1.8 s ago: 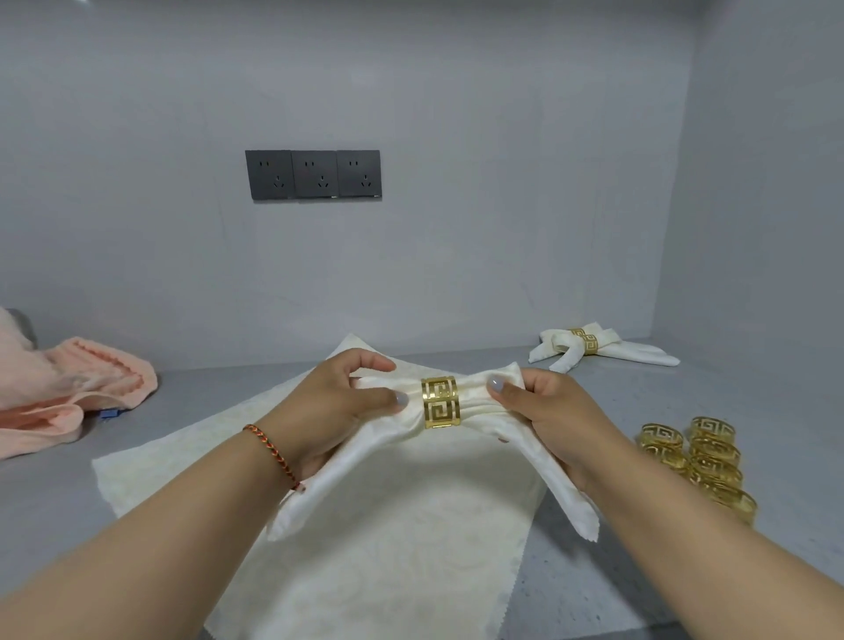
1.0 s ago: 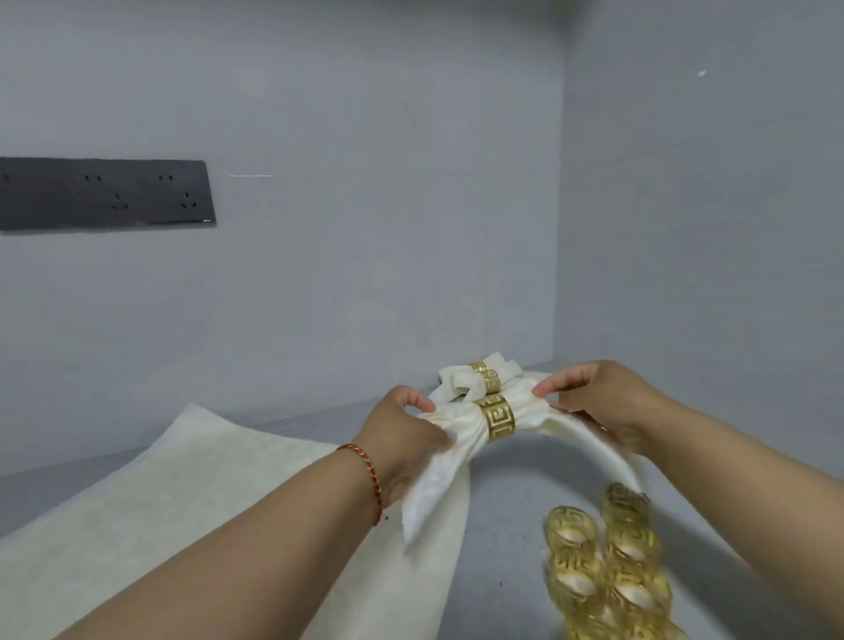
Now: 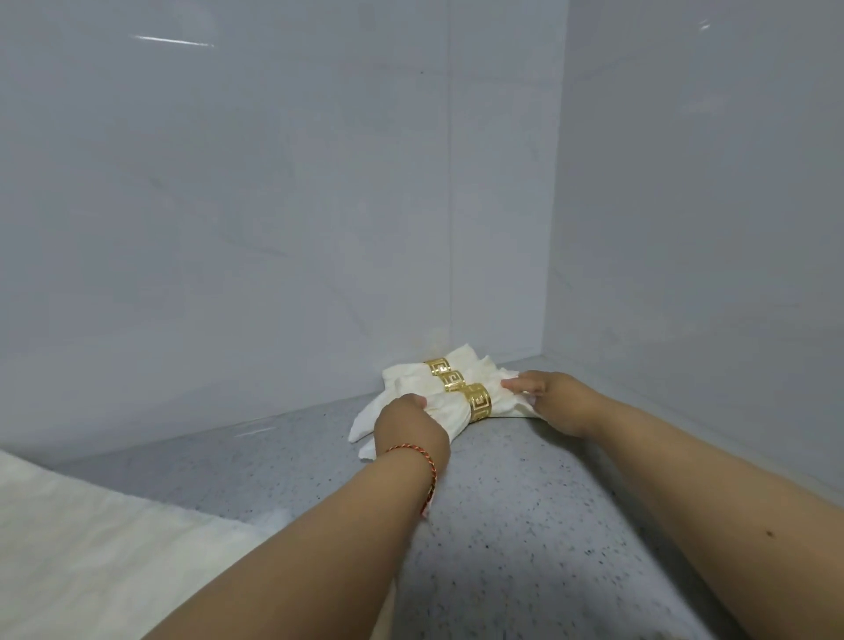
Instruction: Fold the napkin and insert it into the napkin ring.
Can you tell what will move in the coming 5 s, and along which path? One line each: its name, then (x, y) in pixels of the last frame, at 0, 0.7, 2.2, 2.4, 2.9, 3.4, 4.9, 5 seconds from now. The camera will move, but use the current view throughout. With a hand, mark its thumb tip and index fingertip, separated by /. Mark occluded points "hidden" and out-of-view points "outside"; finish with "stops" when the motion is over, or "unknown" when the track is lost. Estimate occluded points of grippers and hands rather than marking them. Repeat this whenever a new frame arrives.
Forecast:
white cloth napkin: (485, 402) (500, 391) stops
gold napkin ring: (476, 401) (473, 420) (473, 420) (473, 420) (473, 420) (473, 420) hidden hidden
white cloth napkin: (105, 561) (105, 561) (127, 607) (131, 598) (123, 605) outside (218, 623) (217, 622)
left hand: (426, 418)/(414, 395) (36, 565)/(49, 528) unknown
right hand: (530, 397)/(499, 384) (260, 487)/(244, 452) unknown

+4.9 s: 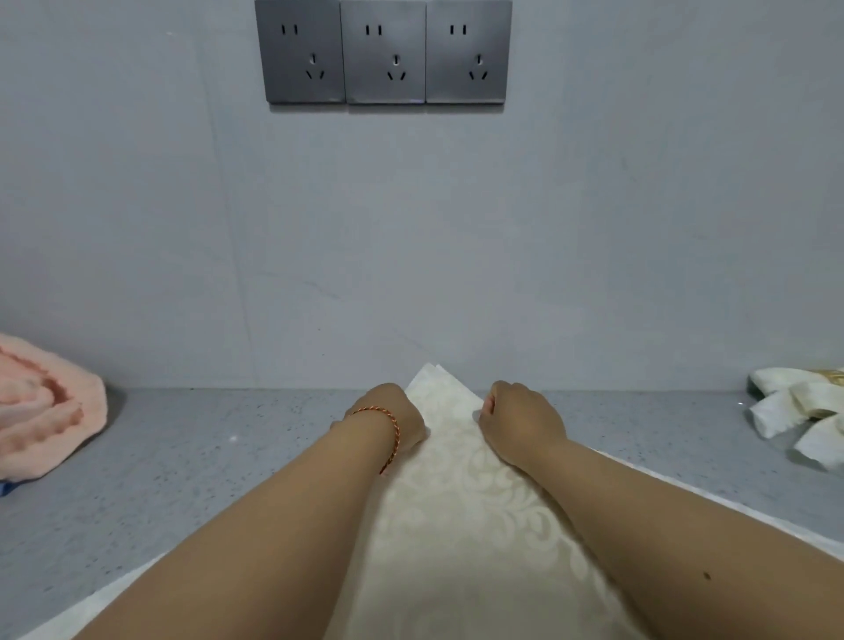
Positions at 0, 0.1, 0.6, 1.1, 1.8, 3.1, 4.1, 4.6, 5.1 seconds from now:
white cloth napkin: (455, 554) (455, 553) (459, 563) (467, 572) (468, 594) (473, 592) (471, 599) outside (489, 638)
left hand: (420, 421)/(398, 417) (426, 422)/(400, 414) (408, 421)/(418, 414) (437, 439)/(419, 441) (410, 449)/(426, 456) (430, 496)/(431, 485) (432, 506)/(409, 484) (409, 524)/(415, 544) (428, 542)/(410, 504)
right hand: (477, 403)/(491, 408) (475, 407)/(488, 405) (489, 429)/(476, 422) (498, 429)/(480, 437) (510, 441)/(497, 451) (505, 468)/(496, 484) (502, 495)/(513, 472) (549, 507)/(521, 520) (528, 525)/(516, 490)

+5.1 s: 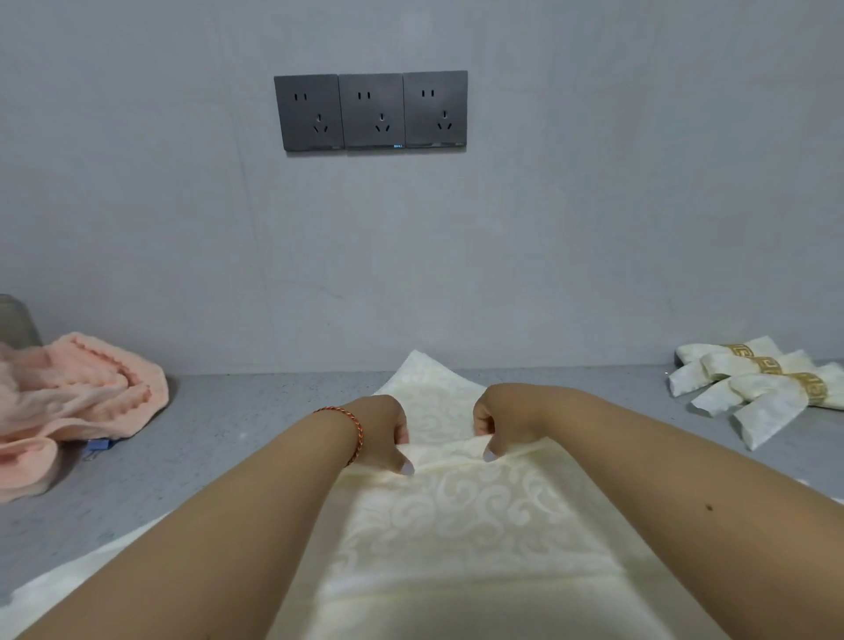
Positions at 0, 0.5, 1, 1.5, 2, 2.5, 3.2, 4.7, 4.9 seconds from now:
white cloth napkin: (455, 528) (456, 535) (454, 527) (458, 549) (460, 539) (463, 560) (467, 588) (349, 613) (350, 600)
left hand: (413, 467)/(401, 445) (382, 470)/(401, 483) (407, 484)/(405, 463) (387, 501)/(396, 514) (405, 516)/(406, 505) (406, 538)/(386, 545) (374, 566)/(408, 572) (315, 580)/(310, 555) (295, 589)/(304, 555)
right hand: (483, 455)/(477, 435) (513, 462)/(503, 471) (495, 477)/(491, 456) (530, 489)/(523, 503) (519, 496)/(513, 494) (530, 517)/(529, 528) (571, 560)/(551, 577) outside/(347, 569) outside/(343, 574)

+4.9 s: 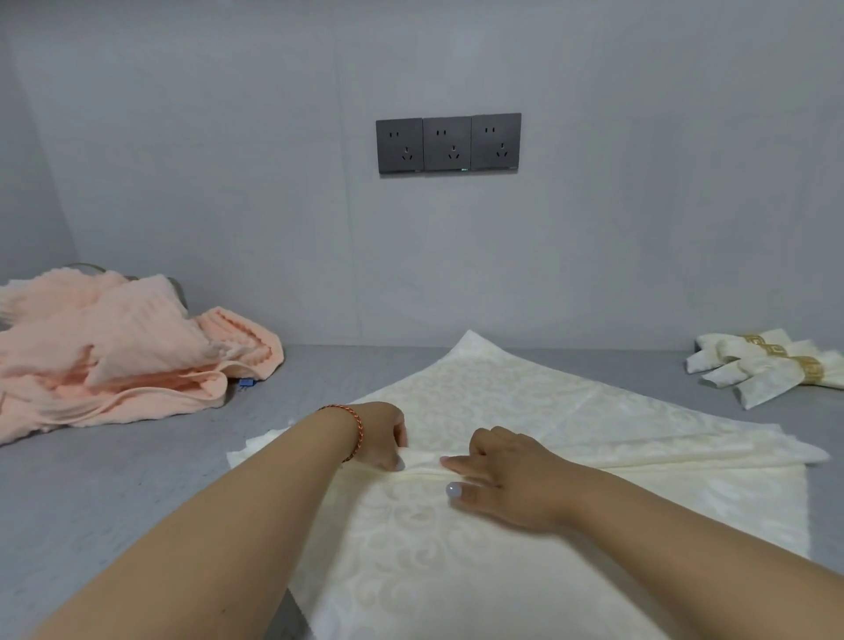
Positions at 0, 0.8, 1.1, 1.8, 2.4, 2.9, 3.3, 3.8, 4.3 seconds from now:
white cloth napkin: (439, 465) (425, 467) (468, 461) (513, 451) (539, 473) (561, 482) (575, 477) (578, 472) (582, 480)
left hand: (403, 458)/(405, 444) (369, 458)/(403, 468) (444, 447)/(433, 438) (487, 429)/(478, 436) (514, 452)/(491, 452) (521, 476)/(524, 437) (553, 510)/(533, 440) (553, 483)/(531, 445) (488, 463)/(527, 453)
right hand: (444, 482)/(434, 450) (438, 472)/(423, 463) (449, 410)/(457, 444) (504, 431)/(505, 448) (519, 454)/(542, 461) (529, 462)/(554, 461) (577, 443)/(606, 446) (611, 438)/(602, 440) (619, 458)/(605, 457)

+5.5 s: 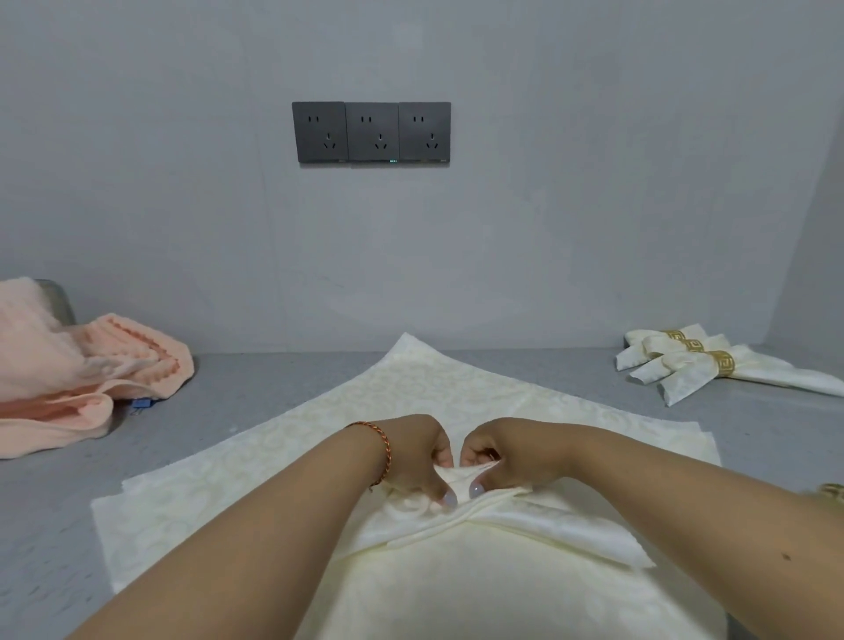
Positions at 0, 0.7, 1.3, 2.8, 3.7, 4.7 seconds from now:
white cloth napkin: (464, 505) (480, 496) (582, 527) (478, 479) (509, 562) outside
gold napkin ring: hidden hidden hidden (706, 541) (663, 573) (639, 608)
left hand: (455, 504)/(447, 479) (465, 470)/(499, 476) (578, 501)/(618, 509) (442, 482)/(497, 459) (469, 560)/(523, 543) (490, 639)/(626, 632)
right hand: (465, 490)/(465, 474) (494, 459)/(504, 456) (635, 409)/(630, 417) (712, 600)/(710, 521) (663, 628)/(661, 525) outside/(631, 561)

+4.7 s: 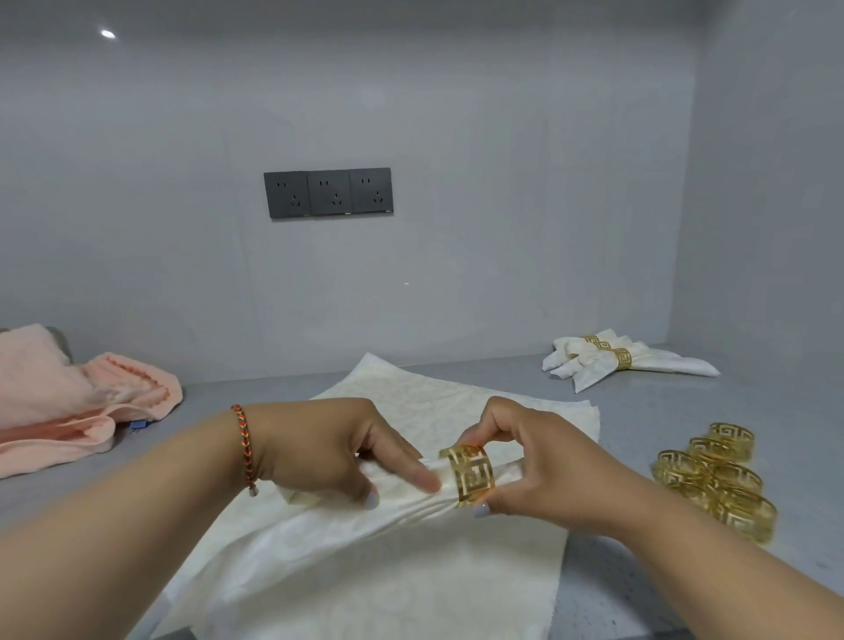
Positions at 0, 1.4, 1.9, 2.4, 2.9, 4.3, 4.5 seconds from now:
white cloth napkin: (402, 499) (412, 464) (419, 475) (427, 460) (431, 450) (592, 352) (635, 354)
gold napkin ring: (468, 474) (459, 441) (451, 445) (435, 448) (446, 440) (608, 347) (648, 351)
left hand: (383, 501)/(452, 478) (388, 475)/(405, 435) (466, 449)/(436, 458) (420, 477)/(429, 445) (416, 479)/(427, 434) (555, 347)/(536, 337) (604, 355)/(593, 348)
right hand: (463, 510)/(465, 449) (469, 431)/(472, 456) (464, 423)/(468, 452) (498, 414)/(502, 440) (474, 385)/(473, 418) (642, 340)/(649, 336) (685, 343)/(677, 342)

